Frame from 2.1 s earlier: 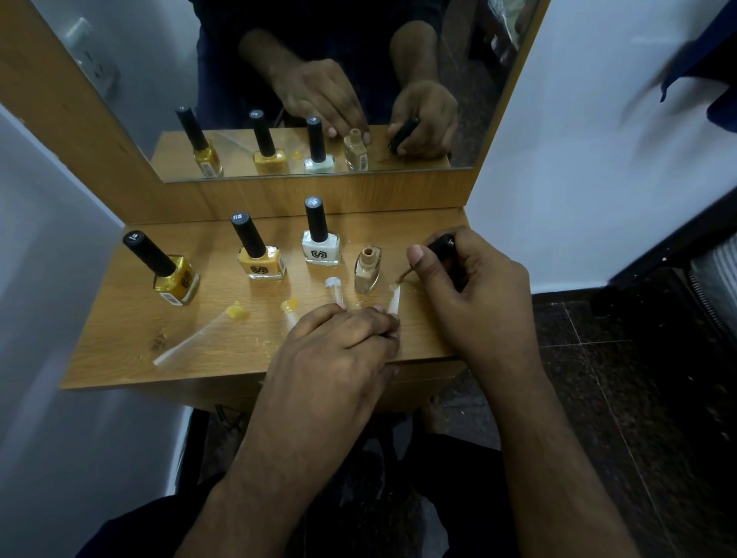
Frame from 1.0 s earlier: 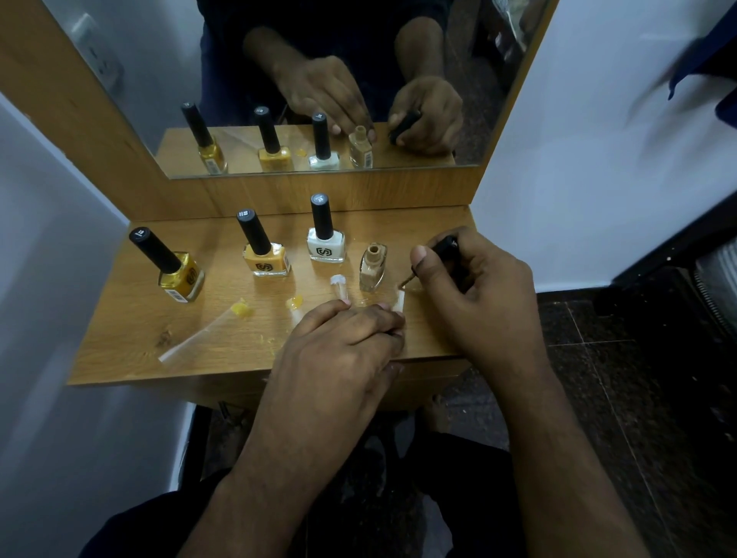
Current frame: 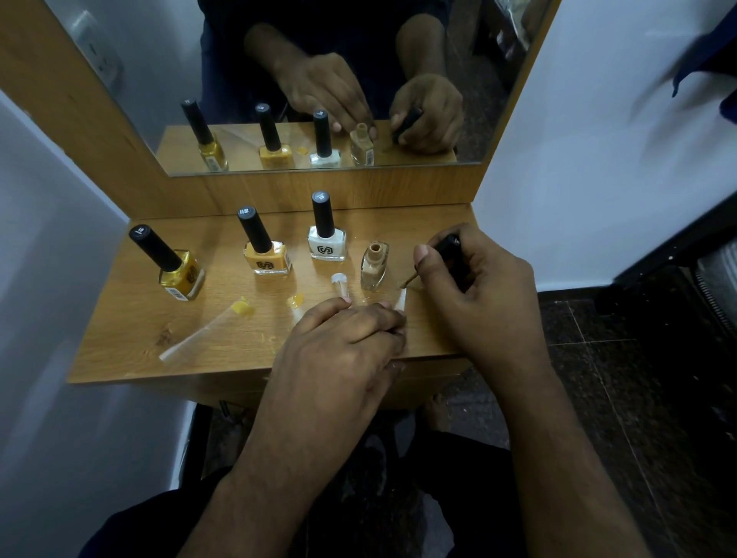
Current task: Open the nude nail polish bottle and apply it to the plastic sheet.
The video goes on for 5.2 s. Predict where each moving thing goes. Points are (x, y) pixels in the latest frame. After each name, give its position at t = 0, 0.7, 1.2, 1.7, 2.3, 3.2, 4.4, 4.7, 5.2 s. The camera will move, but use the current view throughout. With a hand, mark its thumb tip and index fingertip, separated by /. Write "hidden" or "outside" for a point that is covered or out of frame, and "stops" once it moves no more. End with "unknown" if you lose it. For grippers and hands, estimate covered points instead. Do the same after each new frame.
nude nail polish bottle: (373, 266) (373, 266) (373, 266) (373, 266) (373, 266) (373, 268) (376, 256) (347, 278) outside
black polish cap with brush: (447, 249) (448, 247) (451, 248) (455, 247) (462, 237) (427, 234) (425, 241) (425, 237) outside
plastic strip with nude polish: (401, 303) (400, 301) (400, 301) (400, 319) stops
left hand: (399, 367)/(406, 349) (397, 369)/(404, 347) (400, 367)/(406, 345) (397, 363)/(404, 336) (382, 374)/(393, 314) (385, 291)/(347, 240) (387, 280)/(356, 205) (361, 289)/(319, 221) outside
right hand: (423, 247)/(428, 259) (424, 247)/(429, 258) (426, 246)/(429, 257) (430, 243)/(430, 255) (442, 230)/(439, 239) (412, 231)/(410, 225) (410, 236)/(405, 232) (404, 232)/(388, 233) outside

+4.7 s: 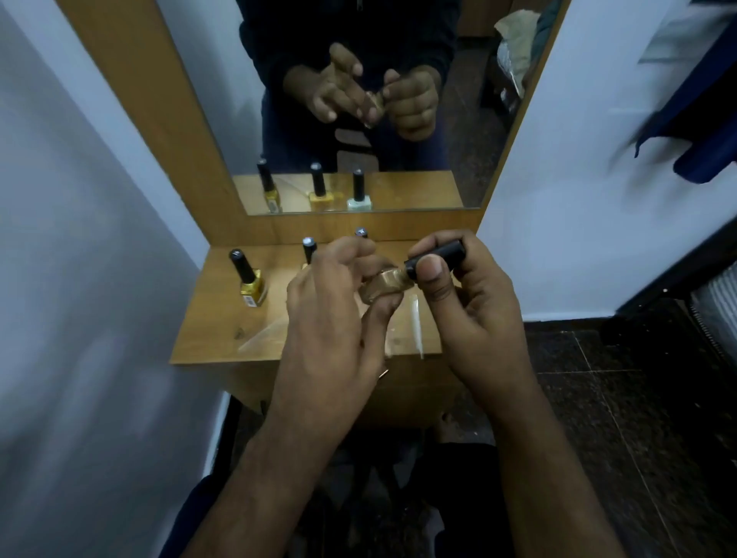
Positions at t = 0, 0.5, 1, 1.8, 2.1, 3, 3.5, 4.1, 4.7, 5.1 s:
nude nail polish bottle: (386, 284) (231, 532) outside outside outside outside outside outside outside outside
black polish cap with brush: (438, 258) (272, 479) outside outside outside outside outside outside outside outside
left hand: (394, 293)/(371, 246) (194, 525)/(219, 495) outside outside outside outside outside outside outside outside
right hand: (424, 254)/(413, 255) (241, 504)/(240, 490) outside outside outside outside outside outside outside outside

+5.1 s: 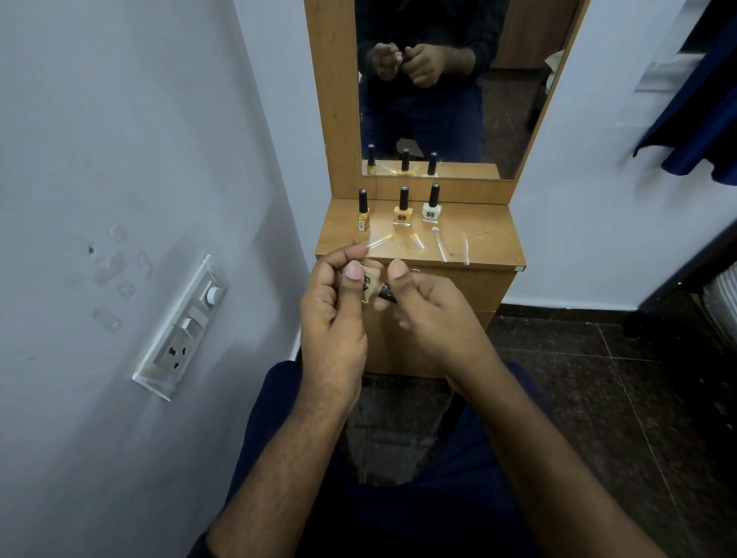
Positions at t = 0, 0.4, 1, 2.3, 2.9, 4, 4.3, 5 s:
nude nail polish bottle: (368, 283) (360, 280) (366, 281) (372, 286) (367, 286) (356, 285) (364, 288) (402, 309)
black polish cap with brush: (388, 293) (384, 289) (391, 302) hidden (383, 297) (373, 300) (379, 295) (421, 279)
left hand: (353, 260)/(367, 247) (340, 259)/(354, 248) (348, 258)/(368, 246) (360, 268)/(365, 258) (352, 265)/(356, 250) (335, 263)/(354, 255) (347, 267)/(362, 257) (411, 309)/(413, 306)
right hand: (391, 260)/(383, 309) (379, 287)/(391, 298) (388, 279)/(393, 312) (388, 278)/(398, 309) (388, 273)/(397, 321) (376, 279)/(375, 324) (387, 271)/(380, 320) (410, 283)/(408, 276)

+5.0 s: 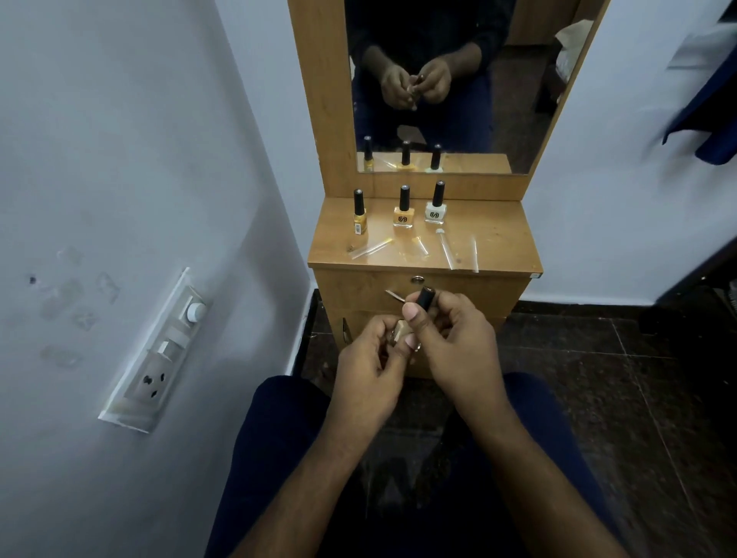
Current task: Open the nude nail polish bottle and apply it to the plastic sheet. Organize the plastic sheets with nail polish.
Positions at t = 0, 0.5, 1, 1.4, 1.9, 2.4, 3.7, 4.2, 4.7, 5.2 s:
nude nail polish bottle: (402, 334) (402, 310) (460, 215) (479, 214) stops
black polish cap with brush: (424, 301) (406, 285) (474, 195) (488, 197) (479, 199) stops
plastic strip with nude polish: (474, 253) (474, 253) (474, 253) (474, 253) (474, 253) (474, 253) (477, 247) (482, 241) (503, 246) (503, 246)
left hand: (412, 334)/(415, 330) (396, 312)/(407, 300) (449, 224)/(440, 195) (466, 227)/(454, 200) (460, 237)/(448, 212) (455, 244)/(450, 221) (466, 261)/(468, 248) (455, 256)/(456, 244) (425, 255)/(426, 241) (420, 255)/(420, 240)
right hand: (411, 305)/(409, 297) (410, 306)/(408, 285) (460, 218)/(462, 201) (480, 215)/(483, 201) (474, 216)/(477, 200) (491, 247)/(487, 252) (490, 236)/(488, 222) (494, 230)/(491, 217) (437, 246)/(455, 237) (454, 239)/(454, 229)

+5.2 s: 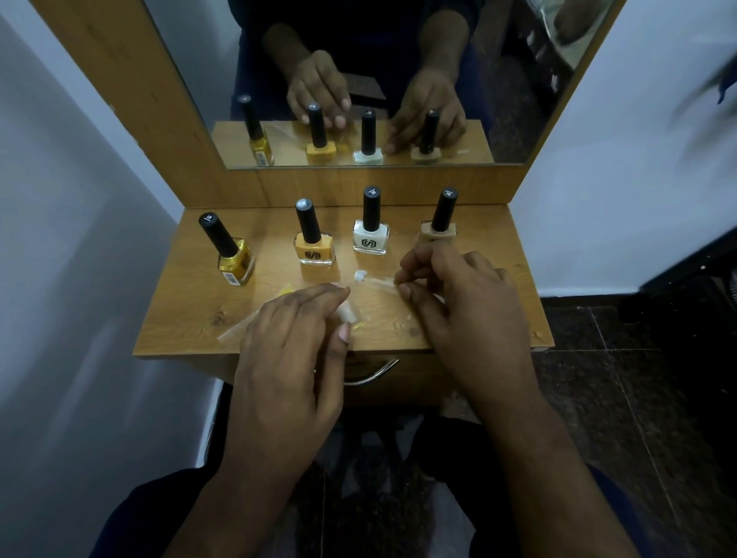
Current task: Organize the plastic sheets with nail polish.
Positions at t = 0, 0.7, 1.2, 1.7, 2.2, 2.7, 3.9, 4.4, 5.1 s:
plastic strip with orange polish: (347, 311) (347, 311) (347, 311) (332, 280) (320, 274) hidden (333, 274) stops
plastic strip with gold polish: (246, 319) (246, 319) (246, 319) (246, 319) (246, 319) (244, 311) (257, 298) (272, 298) (269, 296)
left hand: (341, 331)/(341, 299) (330, 327)/(330, 293) (298, 323)/(295, 295) (284, 328)/(281, 296) (264, 326)/(256, 291) (229, 322)/(226, 299) (232, 321)/(215, 268) (228, 280)/(203, 261) (222, 249)/(219, 239)
right hand: (404, 287)/(402, 270) (407, 275)/(409, 252) (327, 318)/(349, 277) (338, 279)/(349, 234) (326, 267)/(330, 243) (256, 306)/(264, 278) (274, 331)/(279, 309) (283, 322)/(279, 314) (284, 314)/(279, 290)

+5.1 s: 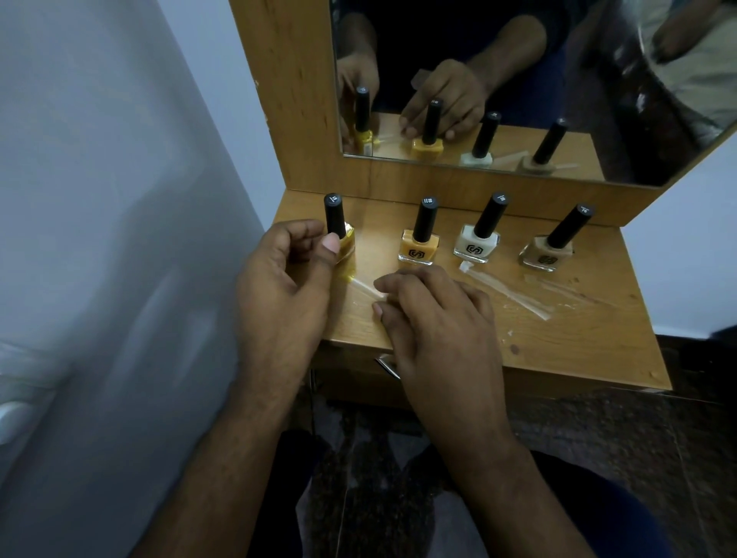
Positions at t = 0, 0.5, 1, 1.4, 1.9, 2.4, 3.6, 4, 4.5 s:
plastic strip with nude polish: (571, 292) (571, 292) (571, 292) (571, 292) (571, 292) hidden (549, 291) (554, 299) (560, 304)
left hand: (332, 235)/(326, 224) (329, 228)/(339, 214) (327, 221)/(344, 207) (303, 211)/(314, 202) (295, 236)/(310, 239) (419, 276)/(413, 263) (528, 310)/(508, 298) (517, 316)/(502, 305) (540, 357)/(517, 339)
right hand: (384, 309)/(380, 284) (378, 311)/(378, 277) (368, 308)/(379, 267) (369, 302)/(385, 264) (479, 287)/(484, 260) (540, 308)/(545, 286) (578, 305)/(583, 284) (590, 311)/(594, 292) (607, 328)/(606, 311)

